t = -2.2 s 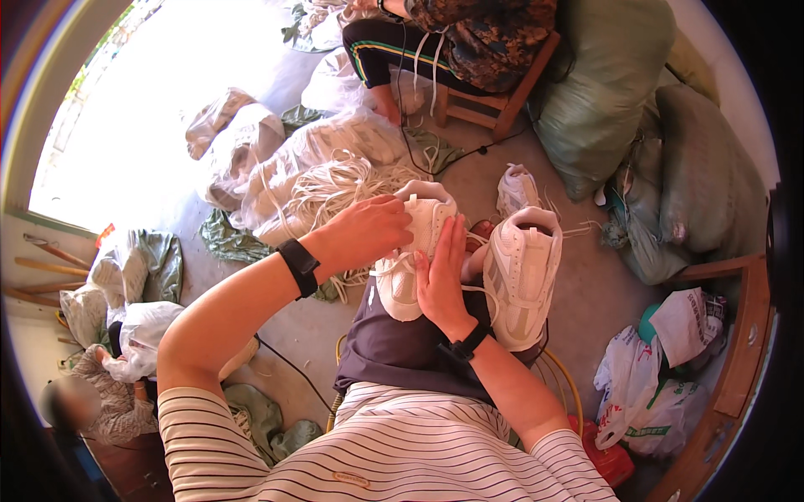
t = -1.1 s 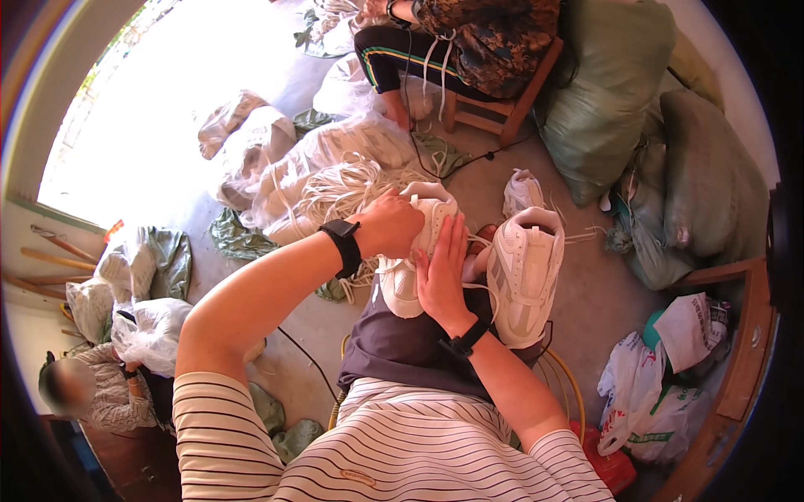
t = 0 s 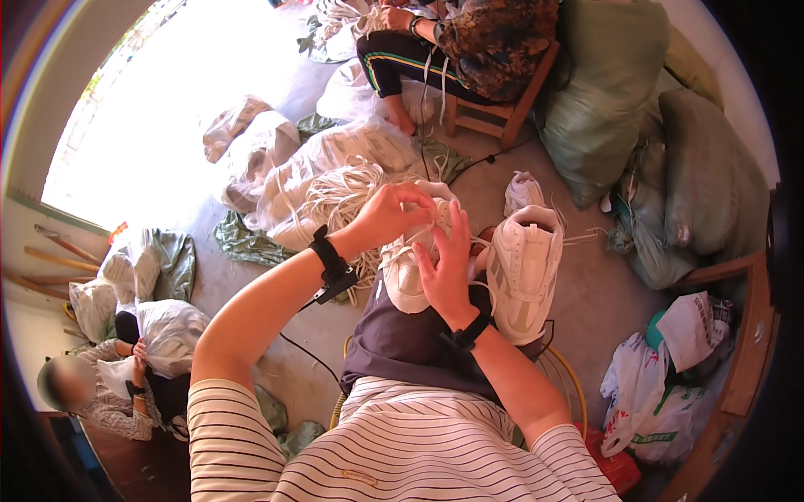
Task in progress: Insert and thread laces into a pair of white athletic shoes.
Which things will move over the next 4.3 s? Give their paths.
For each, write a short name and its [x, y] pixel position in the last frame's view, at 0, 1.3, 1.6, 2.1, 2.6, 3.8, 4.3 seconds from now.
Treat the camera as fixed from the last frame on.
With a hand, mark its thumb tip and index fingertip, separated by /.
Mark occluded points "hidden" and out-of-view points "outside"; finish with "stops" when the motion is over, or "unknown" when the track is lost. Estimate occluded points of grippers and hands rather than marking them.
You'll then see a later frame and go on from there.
white athletic shoe: [413, 254] [373, 237] [389, 237] [397, 232] [397, 224] [402, 215] [394, 216]
flat white shoelace: [408, 246] [504, 242] [428, 230] [420, 233] [423, 206] [340, 247] [409, 244]
left hand: [434, 213]/[435, 212] [370, 215]/[379, 204] [385, 237]/[384, 230] [395, 236]/[389, 226] [401, 237]/[407, 196] [343, 227]/[353, 189] [384, 227]/[398, 183]
right hand: [423, 242]/[435, 213] [661, 211]/[654, 207] [498, 204]/[494, 214] [436, 228]/[444, 240] [450, 192]/[452, 208] [424, 260]/[430, 231] [419, 264]/[426, 237]

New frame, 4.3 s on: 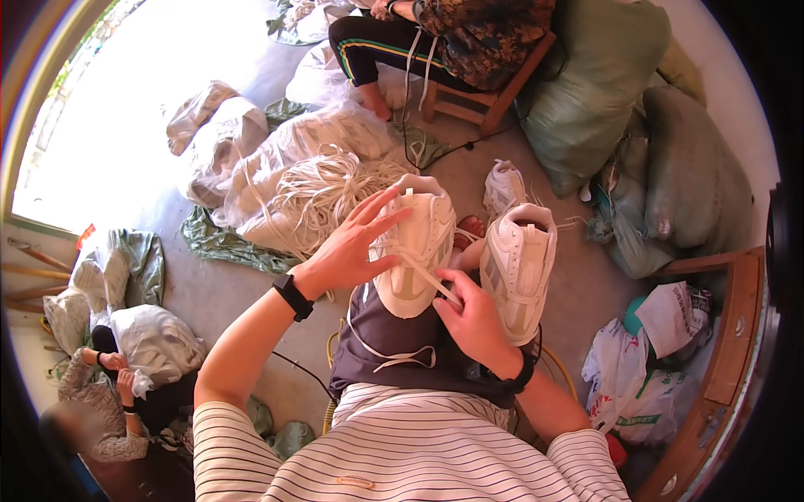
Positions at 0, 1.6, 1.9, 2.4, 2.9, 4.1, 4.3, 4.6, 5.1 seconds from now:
white athletic shoe: [413, 247] [425, 249] [429, 244] [469, 241] [493, 248] [695, 328] [585, 322] [554, 298] [569, 277]
flat white shoelace: [430, 277] [477, 245] [513, 239] [573, 240] [600, 260] [602, 243] [752, 261] [738, 234] [639, 258]
left hand: [399, 258]/[416, 205] [421, 248]/[425, 202] [423, 246]/[428, 199] [456, 245]/[462, 200] [478, 251]/[485, 205] [732, 271]/[682, 302] [772, 260]/[719, 294] [750, 221]/[709, 265] [663, 197]/[643, 213]
right hand: [444, 302]/[449, 269] [530, 247]/[522, 228] [604, 236]/[601, 229] [696, 242]/[695, 238] [734, 275]/[733, 273] [547, 269]/[534, 273] [486, 258]/[482, 263] [480, 247]/[480, 250] [477, 248]/[489, 243]

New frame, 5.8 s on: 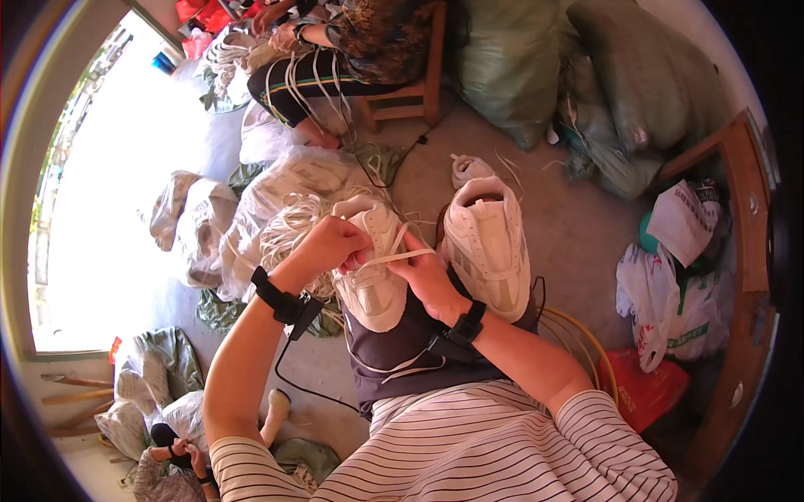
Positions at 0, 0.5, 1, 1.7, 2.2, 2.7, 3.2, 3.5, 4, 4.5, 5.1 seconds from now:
flat white shoelace: [396, 256] [406, 258] [404, 259] [400, 275] [327, 265] [372, 265] [387, 260] [393, 259] [325, 244] [325, 255] [319, 257]
left hand: [372, 236]/[369, 252] [382, 245]/[377, 259] [380, 255]/[379, 264] [367, 265]/[364, 267] [161, 264]/[161, 263] [340, 252]/[341, 241] [384, 268]/[381, 253] [371, 267]/[369, 256] [276, 230]/[271, 231] [279, 245]/[277, 249] [268, 244]/[261, 252]
right hand: [389, 258]/[392, 223] [393, 264]/[407, 219] [385, 267]/[409, 219] [377, 292]/[419, 231] [387, 283]/[430, 224] [378, 284]/[417, 225] [378, 285]/[416, 226] unknown

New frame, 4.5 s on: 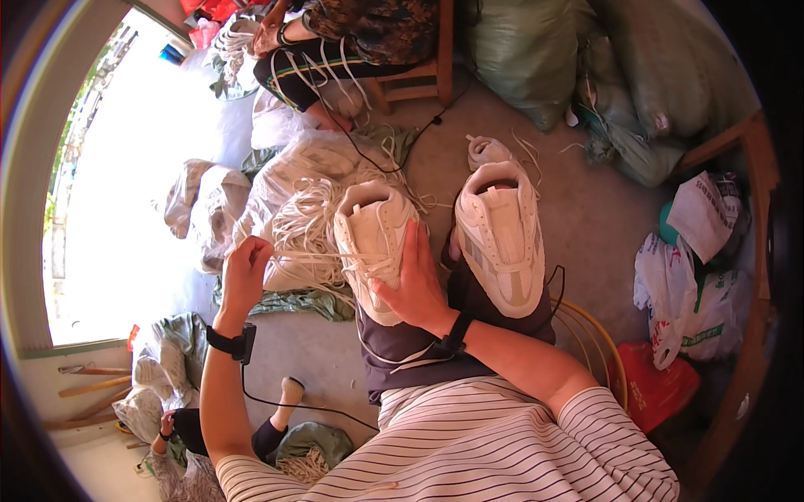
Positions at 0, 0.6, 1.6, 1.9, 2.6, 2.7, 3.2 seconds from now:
flat white shoelace: [320, 256] [315, 257] [364, 318] [395, 299] [257, 302] [270, 294] [303, 280]
left hand: [273, 247]/[271, 250] [262, 245]/[255, 253] [307, 306]/[306, 292] [318, 302]/[317, 292] [173, 291]/[179, 281] [175, 294]/[186, 285] [255, 297]/[269, 300]

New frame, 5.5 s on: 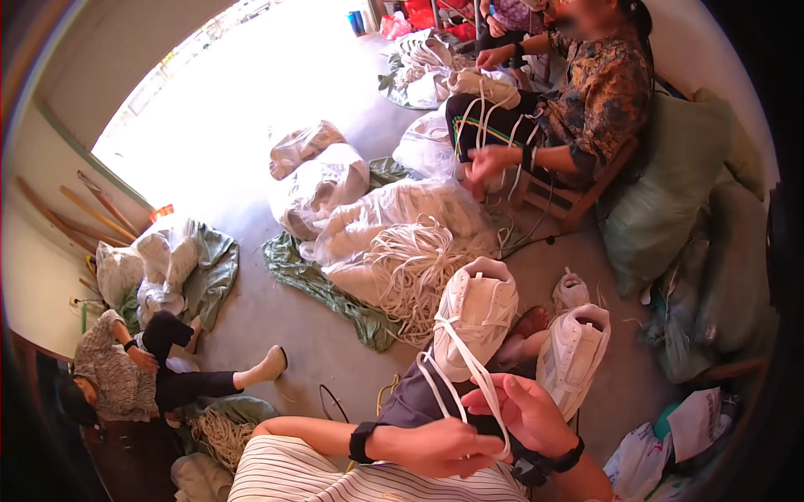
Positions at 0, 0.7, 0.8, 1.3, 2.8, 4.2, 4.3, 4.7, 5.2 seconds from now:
flat white shoelace: [477, 370] [513, 418] [511, 412] [507, 386] [524, 370] [538, 371] [540, 371] [543, 375] [547, 373]
left hand: [486, 460]/[505, 455] [498, 392]/[523, 390] [494, 373]/[516, 373] [498, 368]/[517, 365] [524, 355]/[539, 350] [535, 356]/[545, 353] [537, 356]/[547, 353] [537, 356]/[547, 350] [546, 353]/[556, 345]
right hand: [520, 369]/[480, 377] [531, 441]/[519, 451] [529, 433]/[516, 439] [522, 403]/[507, 411] [530, 383]/[517, 381] [552, 366]/[543, 373] [555, 366]/[546, 372] [566, 366]/[551, 375] [564, 372]/[552, 385]

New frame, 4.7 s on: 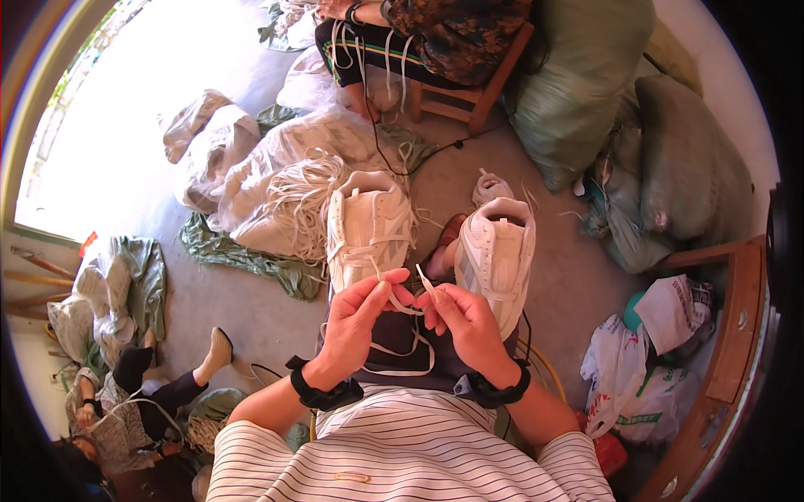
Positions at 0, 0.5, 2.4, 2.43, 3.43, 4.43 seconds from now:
flat white shoelace: [407, 309] [405, 307] [366, 338] [366, 341] [464, 369] [520, 369]
left hand: [385, 283]/[407, 270] [384, 278]/[407, 263] [255, 252]/[280, 253] [256, 253]/[281, 255] [423, 264]/[458, 282] [521, 335]/[518, 333]
right hand: [439, 290]/[423, 306] [440, 300]/[428, 320] [405, 354]/[397, 365] [406, 360]/[399, 371] [477, 404]/[477, 415] [557, 337]/[549, 342]

